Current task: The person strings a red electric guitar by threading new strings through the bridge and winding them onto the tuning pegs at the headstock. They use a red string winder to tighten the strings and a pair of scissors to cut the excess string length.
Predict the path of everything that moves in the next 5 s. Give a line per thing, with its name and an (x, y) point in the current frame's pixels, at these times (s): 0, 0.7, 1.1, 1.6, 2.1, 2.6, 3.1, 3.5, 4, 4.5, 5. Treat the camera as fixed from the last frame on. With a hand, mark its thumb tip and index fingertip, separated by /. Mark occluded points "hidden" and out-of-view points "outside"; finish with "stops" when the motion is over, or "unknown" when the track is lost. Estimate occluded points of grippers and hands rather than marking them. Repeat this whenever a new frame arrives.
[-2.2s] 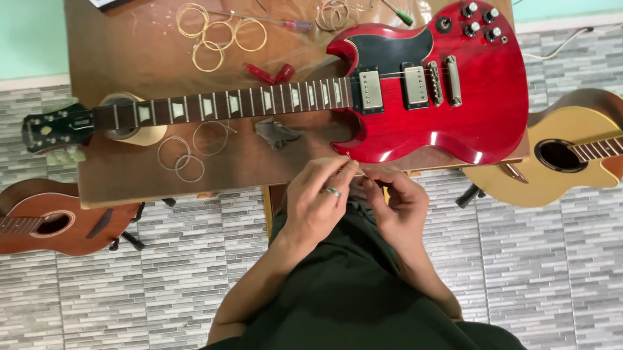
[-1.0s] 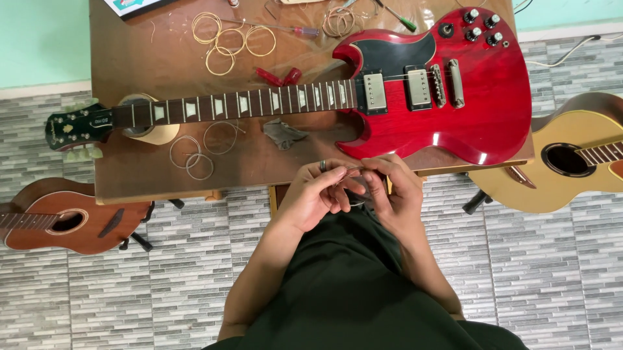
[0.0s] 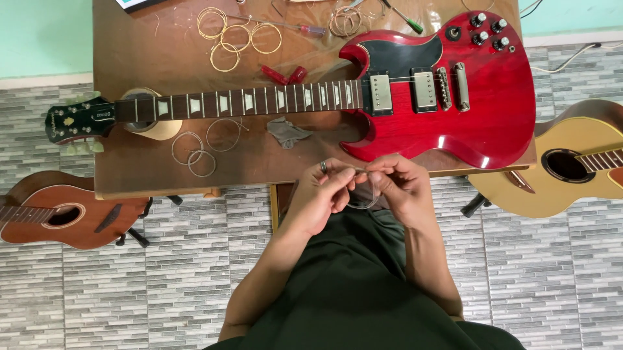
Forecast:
silver guitar string: (362, 190) (372, 163) (375, 167) (371, 163) (366, 159) (324, 159) (346, 166) (343, 192) (366, 196) (352, 198) (358, 182)
left hand: (350, 171)/(354, 173) (361, 180)/(351, 151) (352, 167)/(357, 162) (356, 170)/(366, 165) (339, 170)/(348, 162) (290, 147)/(311, 141) (341, 173)/(358, 185) (327, 169)/(349, 200) (345, 226)/(345, 222) (344, 184)/(350, 183) (342, 183)/(346, 183)
right hand: (369, 174)/(367, 166) (394, 161)/(387, 155) (398, 164)/(392, 159) (387, 164)/(381, 161) (409, 162)/(403, 162) (503, 158)/(489, 161) (360, 195)/(367, 167) (349, 181)/(350, 179) (365, 171)/(367, 165) (357, 195)/(358, 185) (366, 187)/(370, 184)

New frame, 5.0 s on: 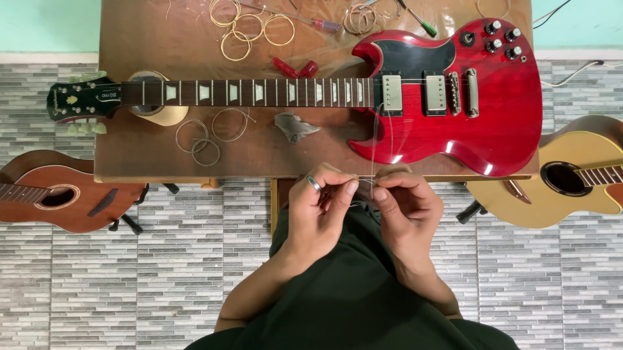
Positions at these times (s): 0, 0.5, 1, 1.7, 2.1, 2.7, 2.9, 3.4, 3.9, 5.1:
silver guitar string: (368, 181) (369, 184) (369, 176) (366, 200) (367, 190) (358, 193) (357, 195) (364, 178) (362, 188) (365, 201)
left hand: (352, 181)/(357, 181) (363, 185)/(362, 180) (362, 177)/(364, 171) (359, 183)/(362, 185) (359, 182)/(361, 188) (356, 175)/(358, 182) (355, 176)/(355, 186) (356, 168)/(364, 176) (353, 173)/(355, 165) (355, 190)/(357, 205)
right hand: (374, 186)/(379, 183) (372, 184)/(376, 181) (370, 175)/(378, 176) (372, 174)/(379, 175) (369, 180)/(378, 167) (369, 180)/(363, 172) (369, 185)/(361, 174) (365, 179)/(372, 167) (357, 186)/(360, 183) (377, 183)/(380, 181)

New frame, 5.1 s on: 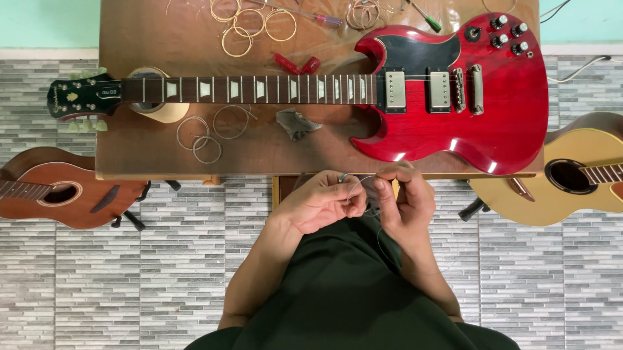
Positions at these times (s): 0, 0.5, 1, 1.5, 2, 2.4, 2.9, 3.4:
silver guitar string: (367, 197) (368, 203) (367, 200) (367, 180) (369, 185) (362, 190) (363, 168) (333, 180)
left hand: (357, 186)/(359, 201) (359, 197)/(361, 214) (358, 176)/(361, 179) (352, 166)/(357, 164) (359, 173)/(361, 166) (347, 164)/(350, 150) (296, 144)/(307, 131) (162, 180)/(161, 175)
right hand: (379, 178)/(382, 177) (374, 185)/(378, 183) (376, 179)/(379, 174) (374, 179)/(380, 178) (381, 167)/(377, 167) (365, 179)/(362, 185) (427, 170)/(416, 173) (506, 189)/(495, 189)

